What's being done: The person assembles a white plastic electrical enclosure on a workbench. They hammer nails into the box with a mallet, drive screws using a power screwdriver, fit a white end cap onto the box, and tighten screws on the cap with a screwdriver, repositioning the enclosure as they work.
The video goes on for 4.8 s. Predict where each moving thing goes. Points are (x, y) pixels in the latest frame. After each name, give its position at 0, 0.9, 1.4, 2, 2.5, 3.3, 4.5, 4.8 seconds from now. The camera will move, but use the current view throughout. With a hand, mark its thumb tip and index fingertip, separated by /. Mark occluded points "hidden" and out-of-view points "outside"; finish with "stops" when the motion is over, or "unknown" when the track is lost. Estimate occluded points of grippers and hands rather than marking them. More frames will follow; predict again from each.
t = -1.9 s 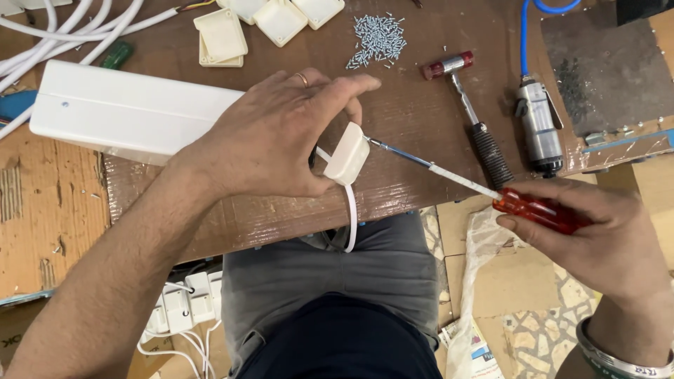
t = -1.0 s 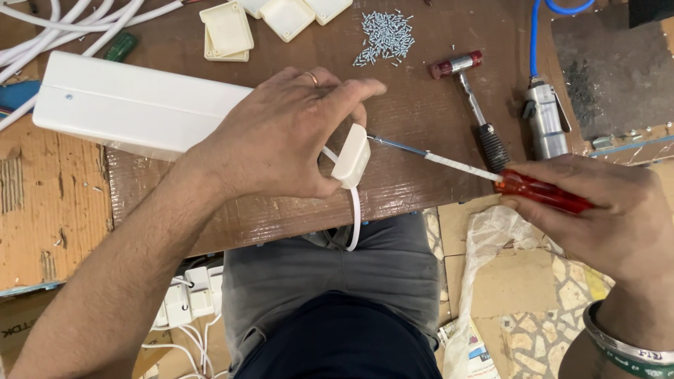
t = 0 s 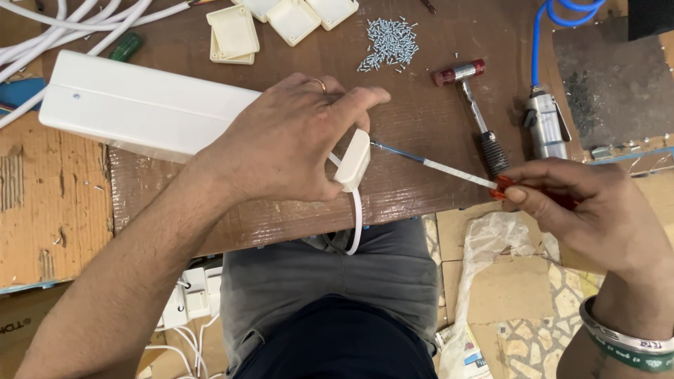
white plastic enclosure box: (184, 116) (176, 116) (176, 107) (174, 115) (166, 122) (169, 115) stops
red-handled screwdriver: (479, 181) (434, 155) (435, 155) (428, 165) (425, 170) (429, 166) (427, 166) (430, 156)
white plastic end cap: (354, 160) (318, 148) (319, 146) (316, 153) stops
left hand: (330, 180)/(374, 101) (297, 182)/(331, 79) (300, 184)/(335, 80) (310, 179)/(341, 91) (304, 179)/(335, 108) (311, 175)/(314, 117) (307, 173)/(317, 113) (311, 175)/(318, 109)
right hand: (513, 200)/(508, 177) (459, 176)/(458, 145) (458, 174)/(455, 152) (453, 188)/(451, 177) (449, 206)/(452, 186) (456, 183)/(453, 192) (451, 176)/(454, 196) (457, 167)/(473, 150)

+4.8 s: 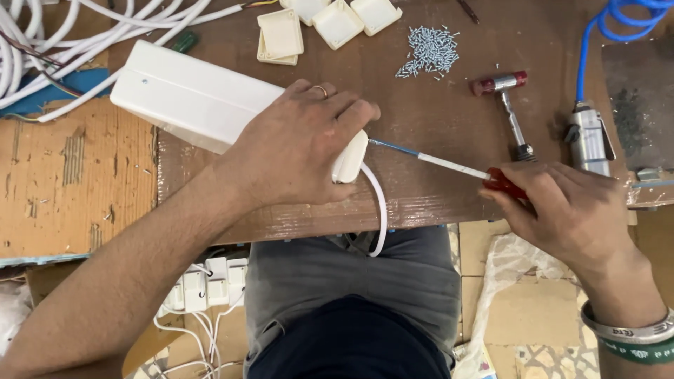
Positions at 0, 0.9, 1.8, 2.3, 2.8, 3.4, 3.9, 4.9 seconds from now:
right hand: (493, 183)/(512, 168) (480, 195)/(495, 173) (484, 187)/(482, 208) (485, 183)/(479, 197) (487, 182)/(491, 208) (489, 191)/(486, 194) (493, 194)/(488, 190) (479, 200)/(482, 185)

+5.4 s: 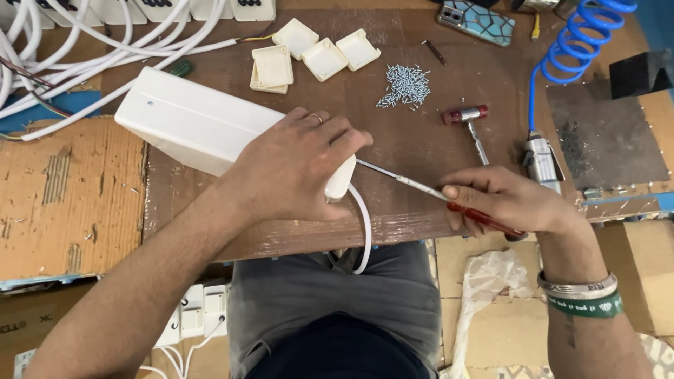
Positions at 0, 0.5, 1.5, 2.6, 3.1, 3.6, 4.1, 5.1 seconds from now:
white plastic enclosure box: (227, 134) (234, 134) (234, 127) (237, 122) (237, 123) (238, 123) (232, 131) (232, 131)
red-handled screwdriver: (439, 195) (492, 172) (433, 124) (432, 171) (432, 174) (434, 173) (447, 188) (393, 299)
white plastic end cap: (340, 177) (349, 173) (355, 154) (351, 167) (352, 171) (354, 168) (349, 173) (349, 173)
small silver screw: hidden hidden hidden (408, 180) (409, 183) (410, 182) (408, 211) (370, 237)
left hand: (343, 211)/(359, 138) (319, 206)/(349, 126) (325, 192)/(348, 107) (325, 195)/(345, 130) (328, 202)/(347, 131) (329, 203)/(349, 127) (386, 260)/(372, 228) (365, 240)/(372, 235)
right hand: (447, 195)/(451, 220) (472, 191)/(475, 200) (417, 120)/(429, 127) (411, 185)/(412, 185) (411, 189)/(412, 188) (412, 186)/(413, 187) (414, 218)/(418, 212) (399, 328)/(377, 304)

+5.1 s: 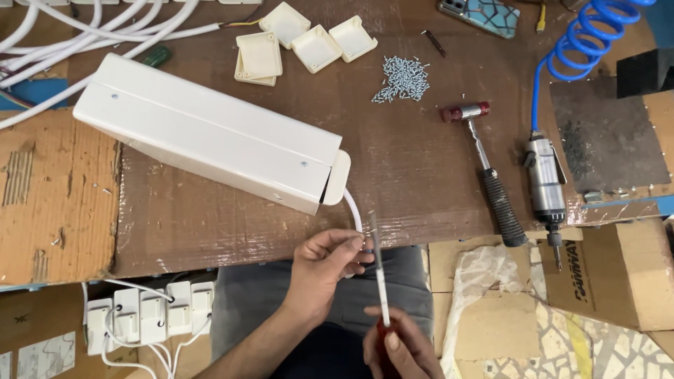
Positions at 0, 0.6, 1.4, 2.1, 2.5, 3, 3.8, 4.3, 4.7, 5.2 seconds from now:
white plastic enclosure box: (209, 133) (209, 133) (209, 133) (209, 133) (209, 133) (209, 133) (239, 120) (235, 140) (248, 128) (246, 136)
red-handled screwdriver: (384, 305) (398, 305) (404, 301) (407, 291) (407, 288) (426, 266) (418, 250) (429, 253) (433, 248) (433, 240)
white plastic end cap: (337, 178) (337, 178) (337, 178) (337, 178) (337, 178) (337, 178) (345, 147) (329, 172) (349, 171) (341, 170)
white plastic end cap: (259, 56) (259, 56) (259, 56) (259, 56) (259, 56) (259, 56) (263, 56) (265, 57) (160, 172) (214, 291)
small silver screw: (361, 241) (352, 235) (351, 240) (347, 232) (348, 228) (365, 196) (361, 178) (380, 179) (378, 178) (383, 170)
left hand: (356, 245)/(363, 239) (343, 233)/(352, 233) (344, 233)/(350, 238) (341, 227)/(349, 229) (342, 231)/(354, 226) (342, 214)/(356, 151) (331, 178)/(356, 124) (335, 180)/(349, 146) (327, 207)/(363, 142) (195, 212)/(172, 193)
right hand: (390, 336)/(368, 310) (403, 344)/(406, 316) (416, 336)/(416, 308) (424, 325)/(436, 295) (428, 322)/(423, 297) (444, 301)/(440, 276) (436, 285)/(433, 260) (445, 292)/(444, 268) (446, 284)/(447, 258) (450, 276)/(448, 254)

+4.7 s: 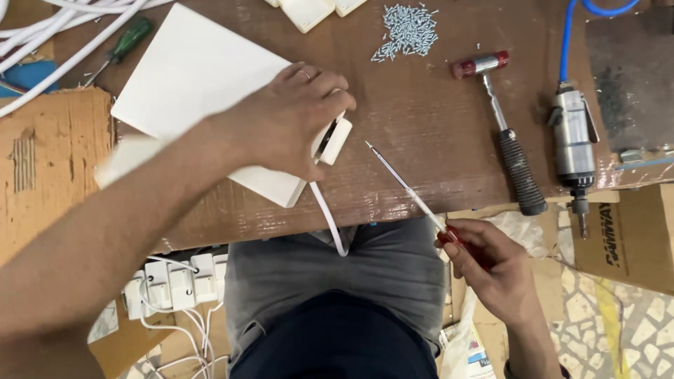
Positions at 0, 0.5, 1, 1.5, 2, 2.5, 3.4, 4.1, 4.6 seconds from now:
white plastic enclosure box: (223, 103) (217, 111) (217, 111) (217, 111) (217, 111) (220, 109) (221, 111) (217, 110) (233, 116)
red-handled screwdriver: (432, 216) (434, 207) (433, 181) (429, 186) (422, 194) (409, 214) (397, 203) (402, 194) (400, 205)
white plastic end cap: (126, 158) (212, 275) (226, 254) (171, 107) (224, 15) stops
small silver screw: (369, 144) (377, 136) (375, 105) (369, 110) (364, 125) (337, 162) (329, 162) stops
left hand: (314, 180)/(346, 106) (174, 197)/(147, 179) (222, 254)/(205, 247) (136, 88)/(126, 85) (287, 191)/(311, 84) (303, 162)/(332, 126) (305, 166)/(335, 130) (273, 102)/(265, 37) (230, 49)/(171, 32)
right hand: (447, 253)/(448, 225) (453, 244)/(450, 221) (453, 212)/(452, 188) (447, 222)/(445, 197) (437, 235)/(441, 203) (429, 248)/(429, 220) (416, 230)/(411, 203) (419, 214)/(421, 195) (421, 219)/(419, 231)

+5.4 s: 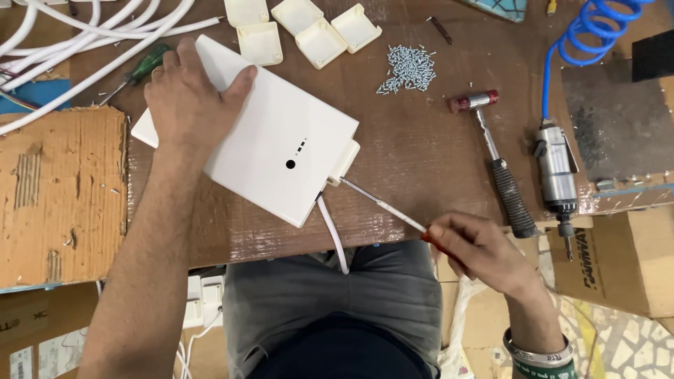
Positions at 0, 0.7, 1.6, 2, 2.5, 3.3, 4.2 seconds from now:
white plastic enclosure box: (247, 131) (247, 130) (248, 126) (247, 128) (249, 128) (242, 129) (193, 140)
red-handled screwdriver: (411, 222) (413, 218) (407, 222) (406, 220) (409, 224) (363, 133) (377, 171)
white plastic end cap: (344, 161) (344, 161) (344, 161) (344, 161) (344, 161) (345, 155) (316, 188)
left hand: (250, 67)/(190, 44) (249, 66)/(189, 47) (249, 64)/(189, 45) (249, 66)/(191, 45) (249, 65)/(189, 45) (219, 68)/(168, 40) (126, 59)/(58, 31)
right hand: (437, 238)/(434, 246) (435, 234)/(436, 230) (430, 229)/(425, 252) (425, 226)/(433, 256) (423, 218)/(426, 253) (334, 153)/(343, 161) (340, 202)/(360, 148)

